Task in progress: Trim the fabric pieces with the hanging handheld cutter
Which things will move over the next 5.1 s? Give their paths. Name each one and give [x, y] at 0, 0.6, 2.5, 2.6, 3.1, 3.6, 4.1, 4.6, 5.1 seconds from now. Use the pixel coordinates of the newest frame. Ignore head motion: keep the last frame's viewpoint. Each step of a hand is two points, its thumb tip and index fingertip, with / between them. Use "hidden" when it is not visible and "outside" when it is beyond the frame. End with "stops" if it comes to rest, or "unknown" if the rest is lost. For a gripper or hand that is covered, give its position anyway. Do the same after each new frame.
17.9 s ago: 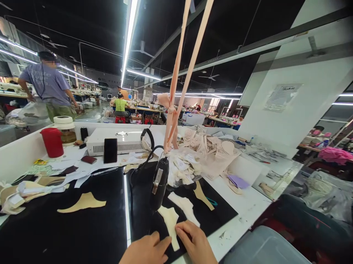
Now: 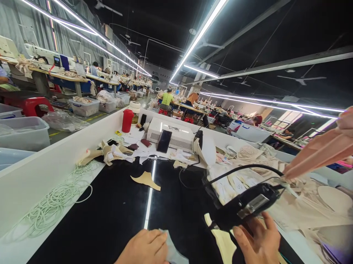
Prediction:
black handheld electric cutter: hidden [223, 211] [202, 204] [205, 205] [242, 242] [252, 257] [249, 255] [250, 255] [255, 250]
sheer grey fabric piece: [172, 251] [174, 253] [171, 250] [172, 252] [175, 254] [178, 256] [160, 261] [160, 262] outside
left hand: outside/[166, 248] outside/[167, 250] [166, 253]/[167, 249] [168, 257]/[167, 250] outside/[168, 254] outside/[173, 258] [188, 261]/outside [186, 260]/outside [184, 260]/outside

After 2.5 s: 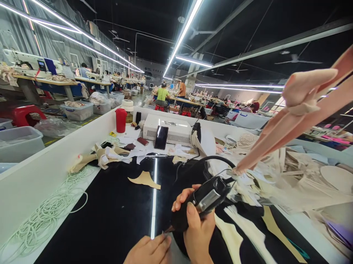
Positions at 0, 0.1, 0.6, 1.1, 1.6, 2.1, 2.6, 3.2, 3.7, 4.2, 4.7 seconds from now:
black handheld electric cutter: [202, 202] [206, 202] [248, 240] [260, 256] [257, 253] [257, 254] [263, 247] [251, 239] [257, 248] [238, 243] [219, 237]
sheer grey fabric piece: [174, 252] [176, 254] [179, 256] [182, 258] outside outside outside outside [169, 263] [164, 259] [159, 255]
left hand: [169, 257]/[171, 251] [172, 261]/[170, 252] outside/[172, 256] outside/[177, 260] [194, 261]/outside [191, 260]/outside [189, 261]/outside [190, 262]/outside outside [191, 227]/[189, 217] [127, 263]/[133, 257]
right hand: [188, 200]/[194, 190] [194, 202]/[199, 191] [231, 239]/[232, 218] [245, 256]/[241, 230] [242, 253]/[241, 229] [243, 253]/[241, 229] [244, 243]/[243, 224] [232, 231]/[235, 219] [236, 240]/[237, 225] unknown

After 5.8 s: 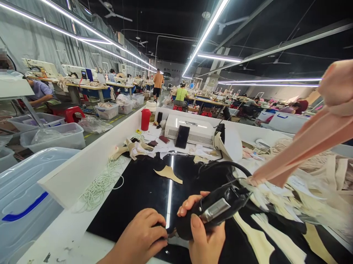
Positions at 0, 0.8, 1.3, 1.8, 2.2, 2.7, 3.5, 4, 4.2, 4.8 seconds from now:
black handheld electric cutter: [213, 210] [206, 210] [218, 213] [213, 212] [208, 211] [208, 218] [239, 216] [232, 215] [244, 223] [228, 209]
sheer grey fabric piece: [178, 240] [174, 239] [176, 241] [173, 241] [171, 241] [168, 241] [185, 240] stops
left hand: [167, 242]/[166, 240] [163, 242]/[168, 242] [161, 246]/[166, 243] [161, 245]/[166, 243] [159, 245]/[165, 244] [155, 236]/[163, 237] [173, 255]/[189, 230] outside/[190, 229] outside/[190, 228] outside/[188, 229]
right hand: [195, 210]/[203, 197] [193, 210]/[202, 198] [196, 214]/[204, 199] [193, 213]/[200, 198] [191, 209]/[197, 197] [191, 217]/[197, 203] [222, 209]/[228, 199] [216, 212]/[220, 200] [224, 219]/[228, 205] [211, 205]/[216, 195]

